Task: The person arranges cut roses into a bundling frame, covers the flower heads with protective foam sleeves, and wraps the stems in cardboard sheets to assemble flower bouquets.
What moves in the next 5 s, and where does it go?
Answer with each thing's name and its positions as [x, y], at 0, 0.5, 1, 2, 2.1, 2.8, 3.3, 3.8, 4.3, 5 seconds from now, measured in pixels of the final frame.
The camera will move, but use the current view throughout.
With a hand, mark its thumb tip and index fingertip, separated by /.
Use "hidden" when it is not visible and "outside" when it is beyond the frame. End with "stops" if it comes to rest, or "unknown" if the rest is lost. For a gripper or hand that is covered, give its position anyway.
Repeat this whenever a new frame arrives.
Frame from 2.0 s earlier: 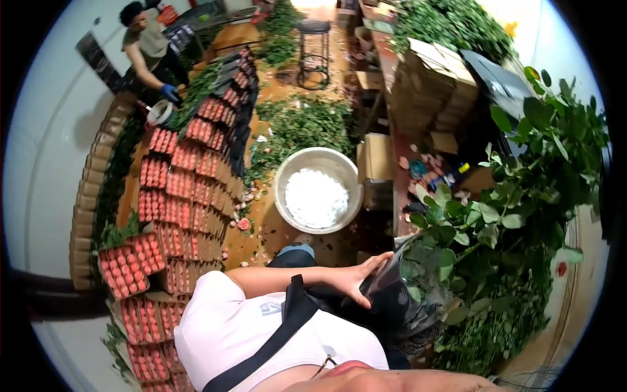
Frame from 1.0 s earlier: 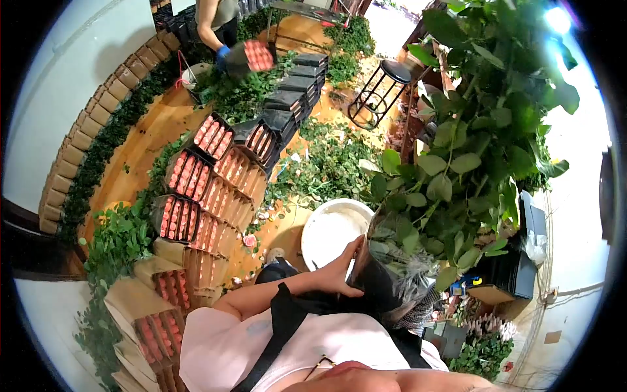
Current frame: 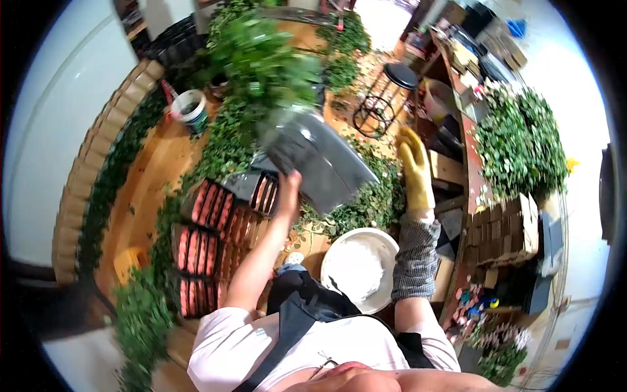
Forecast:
rose bouquet in black wrap: [299, 142] [268, 156] [284, 144] stops
yellow rubber glove: [415, 171] [350, 318] [349, 334] [349, 365] [348, 359] [350, 350] [352, 354] [355, 353] [350, 350] [351, 342]
left hand: [295, 172]/[295, 165] [291, 175]/[279, 173] [357, 292]/[352, 293] [370, 367]/[359, 361] [366, 362]/[355, 353] [365, 340]/[359, 340] [367, 343]/[363, 346] [373, 344]/[367, 347] [371, 344]/[367, 343] [370, 336]/[362, 334]
right hand: [400, 149]/[401, 135] [346, 302]/[352, 301] [358, 323]/[359, 318] [363, 368]/[366, 365] [361, 360]/[364, 357] [360, 349]/[367, 346] [372, 359]/[373, 352] [360, 349]/[370, 344] [359, 345]/[368, 341] [371, 344]/[366, 340]

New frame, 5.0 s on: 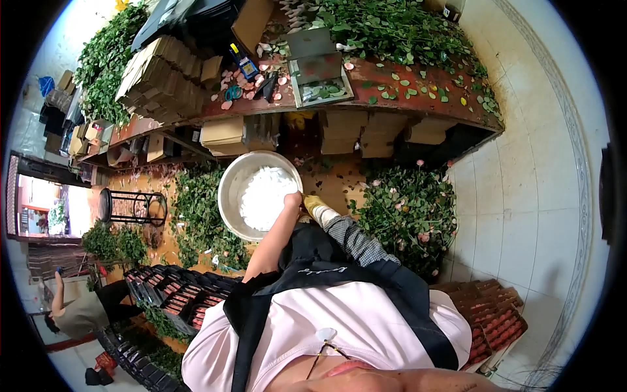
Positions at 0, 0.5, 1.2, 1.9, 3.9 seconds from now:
yellow rubber glove: [313, 205] [325, 204] [251, 115] [240, 81] [240, 81]
striped knit glove: hidden hidden [326, 148] [284, 132] [267, 135]
left hand: [300, 187]/[302, 194] [309, 185]/[308, 194] [218, 110]/[228, 111] [257, 124]/[263, 130] [246, 142]/[249, 142]
right hand: [301, 191]/[302, 194] [310, 199]/[309, 189] [306, 129]/[306, 135] [273, 133]/[268, 127] [252, 144]/[244, 151]

